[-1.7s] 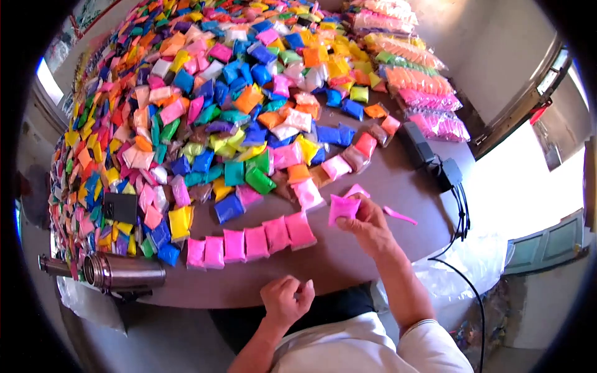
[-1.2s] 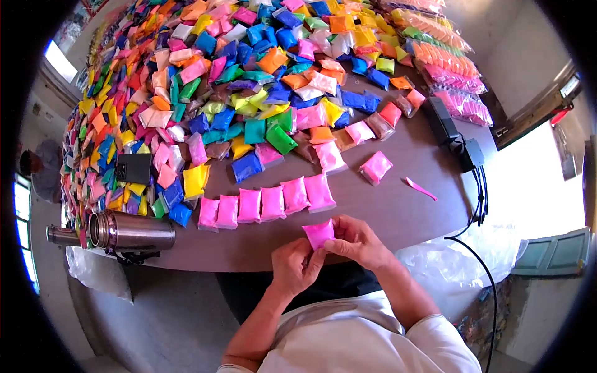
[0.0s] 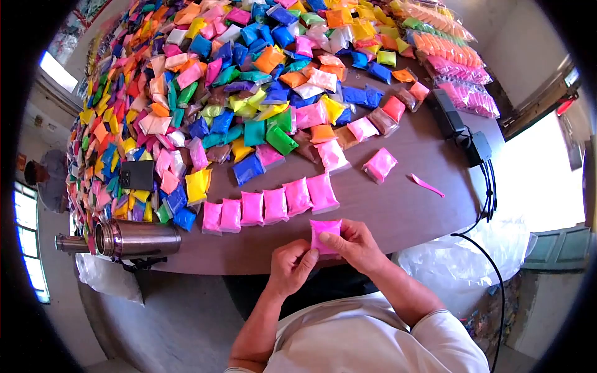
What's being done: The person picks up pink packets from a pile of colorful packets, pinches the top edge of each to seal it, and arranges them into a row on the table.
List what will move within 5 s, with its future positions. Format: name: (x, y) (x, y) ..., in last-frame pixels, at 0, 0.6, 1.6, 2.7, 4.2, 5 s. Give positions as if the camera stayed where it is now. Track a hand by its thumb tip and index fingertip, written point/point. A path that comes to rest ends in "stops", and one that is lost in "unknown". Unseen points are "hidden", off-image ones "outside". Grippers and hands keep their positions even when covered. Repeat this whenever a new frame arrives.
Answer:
pink packet: (326, 235) (332, 234) (347, 187) stops
pink packet: (380, 165) (380, 165) (380, 165) (365, 215) (330, 242) (327, 244)
right hand: (324, 235)/(317, 233) (330, 239)/(324, 234) (358, 190)/(361, 180) (373, 212)/(368, 202) (337, 241)/(328, 239) (336, 248)/(323, 231)

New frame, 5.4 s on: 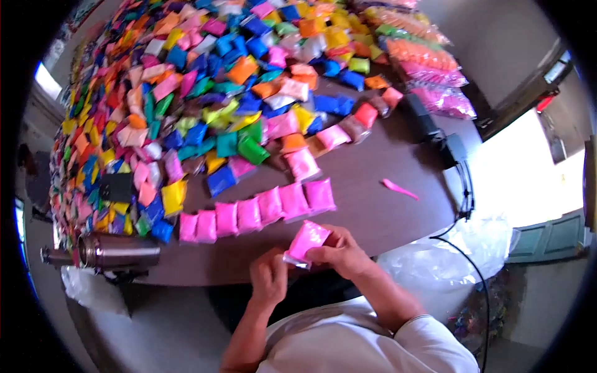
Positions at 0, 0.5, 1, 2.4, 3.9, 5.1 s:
pink packet: (306, 242) (298, 245) (299, 242) (319, 272) stops
small pink plastic tool: (399, 189) (399, 189) (399, 189) (380, 214) (327, 262) (325, 254)
left hand: (283, 254)/(287, 264) (292, 256)/(288, 260) (293, 256)/(287, 257) (313, 280)/(319, 292) (320, 280)/(325, 291) (317, 275)/(324, 289)
right hand: (310, 251)/(302, 240) (302, 250)/(290, 243) (300, 246)/(294, 241) (384, 217)/(387, 212) (332, 261)/(338, 257) (329, 250)/(335, 245)

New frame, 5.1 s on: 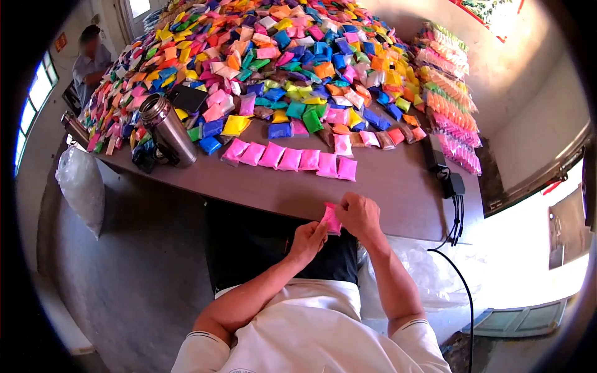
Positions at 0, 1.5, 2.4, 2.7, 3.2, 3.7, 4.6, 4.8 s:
pink packet: (331, 219) (326, 223) (332, 220) (338, 213) (324, 211) stops
small pink plastic tool: (338, 208) (348, 212) (333, 211) (353, 195) (344, 199) (335, 210) (335, 200) (323, 210)
left hand: (326, 222)/(325, 239) (320, 227)/(317, 244) (331, 233)/(325, 238) (325, 229)/(325, 246) (324, 222)/(326, 239) stops
right hand: (342, 205)/(347, 206) (358, 213)/(360, 215) (326, 215)/(344, 215) (351, 206)/(347, 207) (343, 203)/(346, 202) (336, 210)/(344, 214) (337, 199)/(344, 201) (331, 209)/(339, 211)

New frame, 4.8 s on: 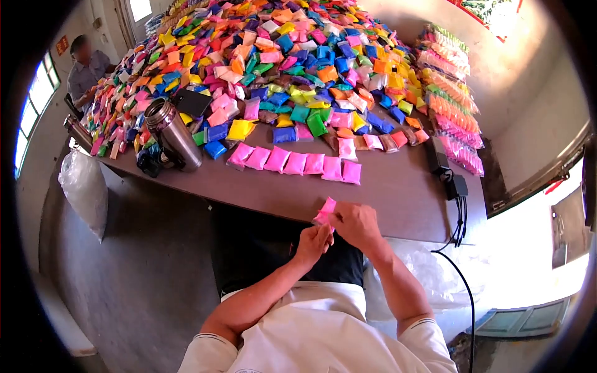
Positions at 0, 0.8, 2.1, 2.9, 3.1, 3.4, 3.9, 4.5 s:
pink packet: (326, 214) (328, 214) (373, 197) (369, 177) stops
small pink plastic tool: (328, 214) (354, 202) (385, 197) (388, 165) (393, 162) (390, 139) (374, 94) (352, 78)
left hand: (327, 224)/(331, 242) (326, 226)/(328, 245) (330, 233)/(327, 251) (302, 236)/(303, 249) (300, 237)/(300, 249) (296, 235)/(295, 245) (297, 229)/(295, 236) (284, 230)/(286, 233)
right hand: (337, 213)/(344, 214) (357, 204)/(364, 207) (378, 198)/(387, 195) (381, 170)/(386, 174) (388, 165)/(389, 174) (385, 140)/(386, 150) (370, 93)/(374, 99) (349, 77)/(359, 78)

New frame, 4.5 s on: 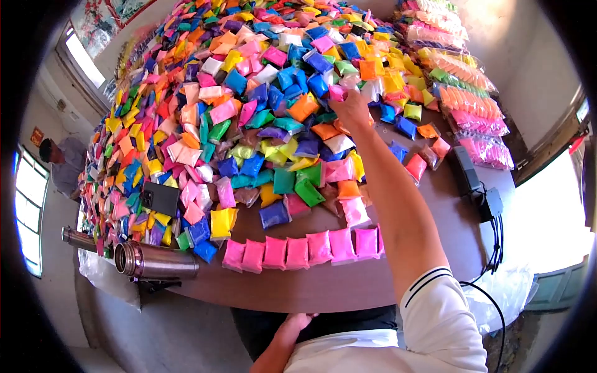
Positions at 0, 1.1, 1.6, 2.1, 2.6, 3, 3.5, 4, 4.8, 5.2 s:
small pink plastic tool: (337, 99) (355, 304) (382, 285) (366, 311) (373, 301) (364, 295) (352, 301) (357, 288) (365, 298) (354, 293)
pink packet: (337, 92) (347, 308) (346, 308) (350, 309) (351, 308) (351, 307) (348, 310) (350, 304) (353, 310) (356, 310)
left hand: (308, 295)/(310, 298) (338, 313)/(351, 321) (341, 312)/(355, 322) (347, 313)/(359, 320) (350, 314)/(358, 321) (351, 311)/(360, 322) (351, 314)/(360, 324) (347, 309)/(354, 323) (353, 313)/(358, 323) (363, 321)/(359, 328)
right hand: (332, 100)/(345, 96) (366, 308)/(352, 303) (375, 296)/(372, 288) (368, 313)/(374, 310) (382, 303)/(385, 301) (370, 294)/(376, 291) (359, 300)/(366, 297) (365, 291)/(371, 288) (363, 306)/(374, 296) (355, 304)/(358, 291)

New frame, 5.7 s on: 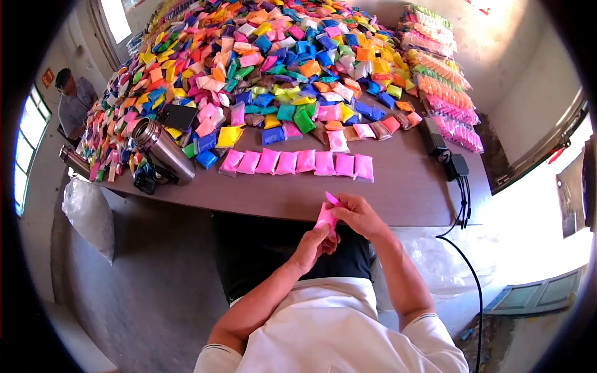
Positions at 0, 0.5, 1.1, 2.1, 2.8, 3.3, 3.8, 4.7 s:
small pink plastic tool: (333, 200) (338, 212) (335, 198) (331, 199) (325, 205) (326, 196) (318, 207) (330, 213)
right hand: (332, 208)/(328, 207) (342, 213)/(347, 216) (340, 199)/(347, 203) (336, 197)/(342, 199) (332, 201)/(339, 204) (332, 194)/(340, 197) (325, 204)/(331, 204) (337, 211)/(341, 212)

